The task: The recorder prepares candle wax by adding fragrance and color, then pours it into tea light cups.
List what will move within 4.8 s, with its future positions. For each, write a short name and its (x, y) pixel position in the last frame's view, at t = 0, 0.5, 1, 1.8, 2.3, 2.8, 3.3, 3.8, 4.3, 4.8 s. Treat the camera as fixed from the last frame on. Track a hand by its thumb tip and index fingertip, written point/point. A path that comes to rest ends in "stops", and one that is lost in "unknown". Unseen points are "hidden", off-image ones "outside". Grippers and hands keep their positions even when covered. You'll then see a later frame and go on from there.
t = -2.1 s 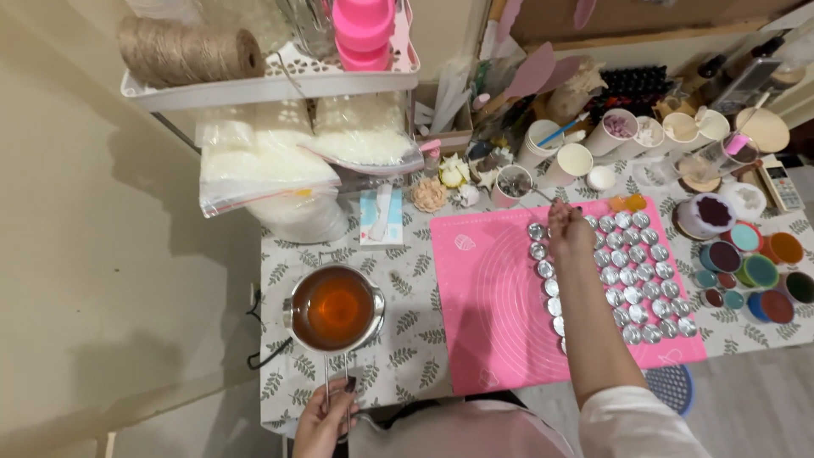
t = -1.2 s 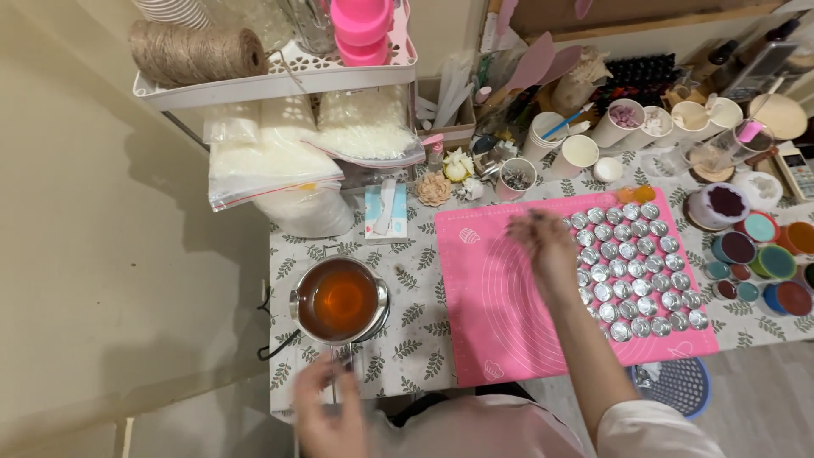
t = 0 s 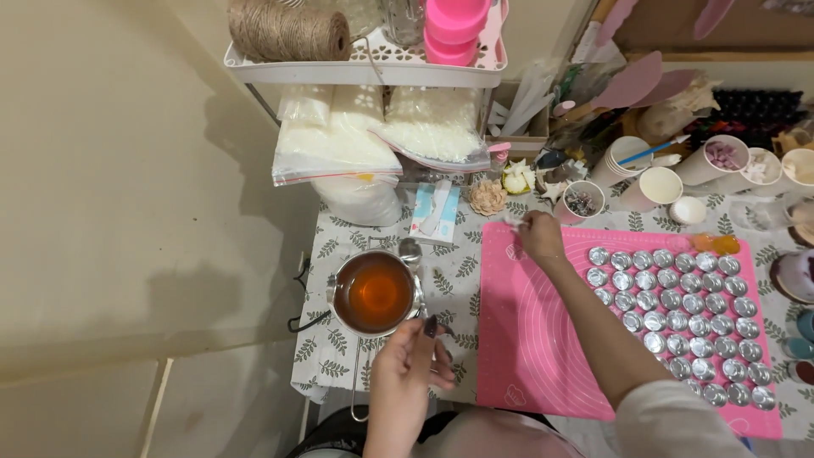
long metal spoon: (418, 282) (478, 297) (468, 300) (539, 310) (557, 279) (587, 277) (702, 309) outside outside (568, 343)
crumpled white tissue: (515, 219) (482, 274) (497, 250) (518, 267) (616, 219) (652, 311) outside (686, 425) stops
left hand: (428, 338)/(440, 331) (471, 354)/(480, 347) (471, 358)/(479, 360) (538, 350)/(537, 349) (559, 324)/(561, 315) (575, 327)/(583, 325) (683, 355)/(683, 363) outside/(807, 403) (792, 428)/(801, 447) (540, 395)/(533, 394)
right hand: (521, 248)/(525, 226) (497, 272)/(476, 261) (515, 269)/(508, 256) (555, 283)/(556, 276) (650, 241)/(655, 236) (703, 336)/(695, 314) outside outside outside (572, 373)/(567, 354)

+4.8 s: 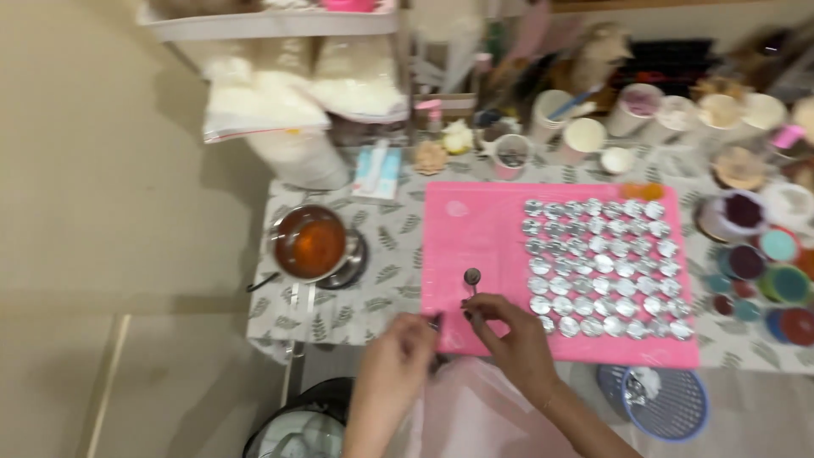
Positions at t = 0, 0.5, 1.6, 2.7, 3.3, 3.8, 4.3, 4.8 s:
steel melting pot with wire handle: (309, 243) (317, 249) (370, 226) (408, 224) (466, 242) (571, 245) (691, 236) (676, 243)
long metal spoon: (473, 290) (479, 250) (384, 224) (397, 233) (467, 250) (604, 254) (775, 236) (743, 245)
left hand: (433, 335)/(433, 337) (322, 328)/(321, 322) (368, 309)/(368, 322) (399, 304)/(393, 327) (448, 323)/(445, 340) (571, 333)/(573, 346) (681, 314)/(676, 332) (668, 314)/(663, 336)
right hand: (476, 318)/(472, 301) (508, 255)/(489, 254) (407, 232)/(400, 220) (418, 244)/(411, 233) (485, 266)/(476, 252) (626, 285)/(612, 263) (811, 263)/(799, 238) (799, 262)/(779, 244)

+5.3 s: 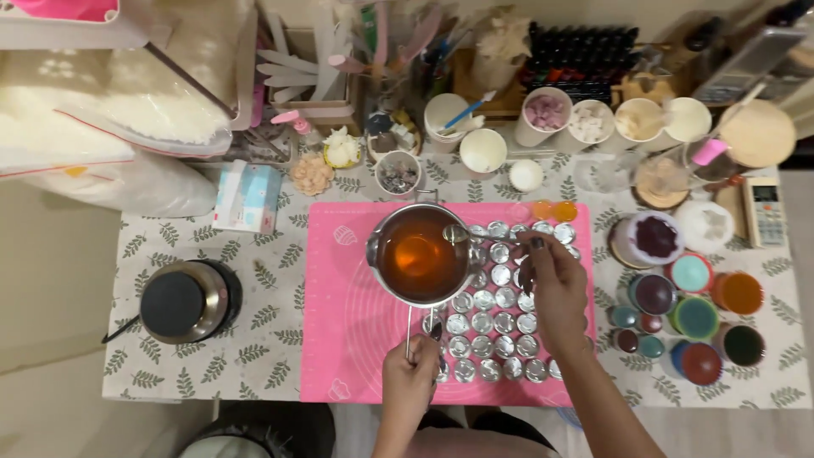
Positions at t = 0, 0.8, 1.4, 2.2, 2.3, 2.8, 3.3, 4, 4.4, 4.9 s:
steel melting pot with wire handle: (424, 254) (386, 246) (386, 249) (379, 256) (372, 258) (355, 261) (358, 262) (380, 256) (370, 258) (366, 258)
long metal spoon: (483, 237) (423, 235) (426, 238) (435, 246) (439, 244) (451, 249) (446, 251) (424, 254) (444, 250) (446, 249)
left hand: (435, 345)/(437, 364) (406, 328)/(411, 339) (406, 329)/(412, 337) (403, 335)/(407, 351) (398, 337)/(404, 351) (384, 341)/(391, 349) (387, 341)/(394, 349) (403, 332)/(408, 349) (396, 332)/(401, 347) (393, 332)/(400, 344)
right hand: (539, 245)/(520, 239) (453, 230)/(440, 228) (466, 234)/(452, 231) (471, 239)/(459, 239) (477, 239)/(464, 238) (487, 249)/(477, 247) (475, 263)/(464, 256) (453, 247)/(439, 248) (477, 244)/(463, 245) (478, 255)/(468, 253)

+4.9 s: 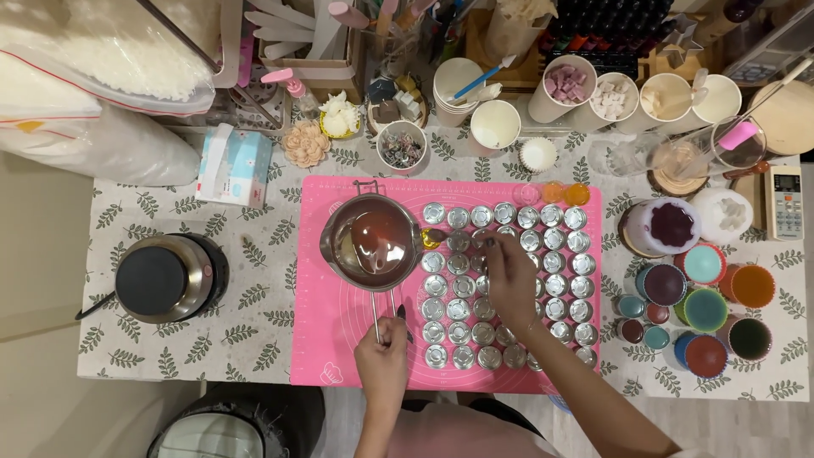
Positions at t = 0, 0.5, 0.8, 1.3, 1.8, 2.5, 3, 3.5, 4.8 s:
long metal spoon: (458, 235) (440, 230) (426, 240) (453, 233) (459, 239) (424, 236) (435, 237) (468, 236) (425, 241)
right hand: (493, 244)/(482, 241) (489, 230)/(475, 226) (452, 236)/(440, 236) (493, 230)/(480, 232) (494, 247)/(482, 241) (456, 233)/(442, 231) (472, 231)/(459, 232) (509, 238)/(496, 237) (460, 232)/(446, 233)

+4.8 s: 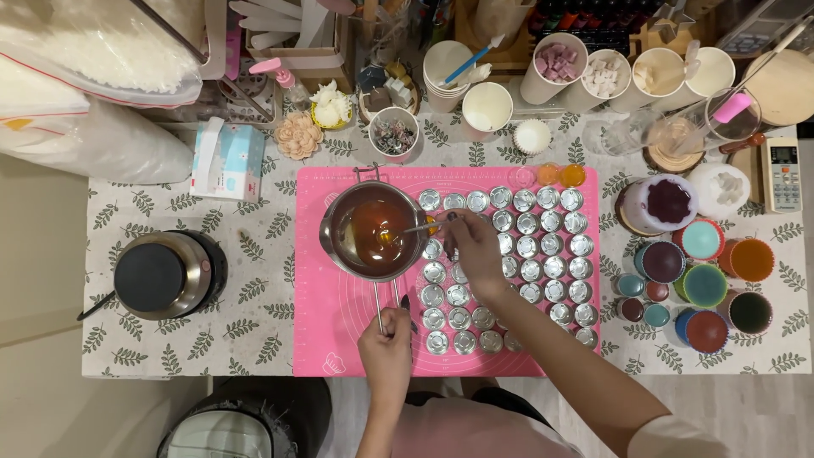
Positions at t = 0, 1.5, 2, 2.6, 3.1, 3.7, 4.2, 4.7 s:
steel melting pot with wire handle: (373, 230) (362, 230) (374, 230) (410, 230) (380, 225) (389, 226) (399, 228) (410, 229)
long metal spoon: (417, 229) (453, 244) (450, 209) (458, 226) (488, 221) (487, 233) (489, 218) (462, 228)
left hand: (403, 312)/(410, 326) (395, 312)/(401, 326) (404, 313)/(412, 325) (432, 314)/(436, 330) (409, 309)/(410, 327) (415, 310)/(418, 327) (421, 312)/(426, 324) (428, 313)/(431, 330)
right hand: (452, 219)/(438, 220) (471, 262)/(460, 248) (501, 206)/(484, 205) (497, 219)/(483, 218) (531, 220)/(516, 220) (514, 247)/(501, 238) (538, 223)/(524, 221) (495, 223)/(480, 224)

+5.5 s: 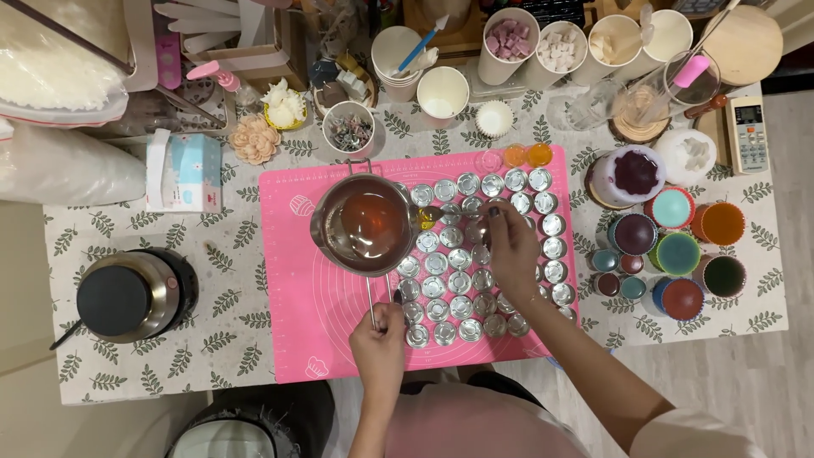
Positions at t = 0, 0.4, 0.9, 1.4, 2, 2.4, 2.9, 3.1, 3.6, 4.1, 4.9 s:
long metal spoon: (458, 212) (457, 214) (429, 219) (448, 211) (449, 221) (444, 202) (423, 219) (433, 216) (463, 212) (453, 212) (432, 220)
right hand: (496, 213)/(481, 211) (487, 225)/(474, 217) (455, 214)/(442, 213) (487, 205)/(474, 206) (481, 229)/(469, 220) (490, 202)/(473, 199) (459, 210)/(445, 209) (470, 208)/(456, 208) (500, 212)/(485, 211) (485, 226)/(471, 217) (469, 212)/(455, 213)

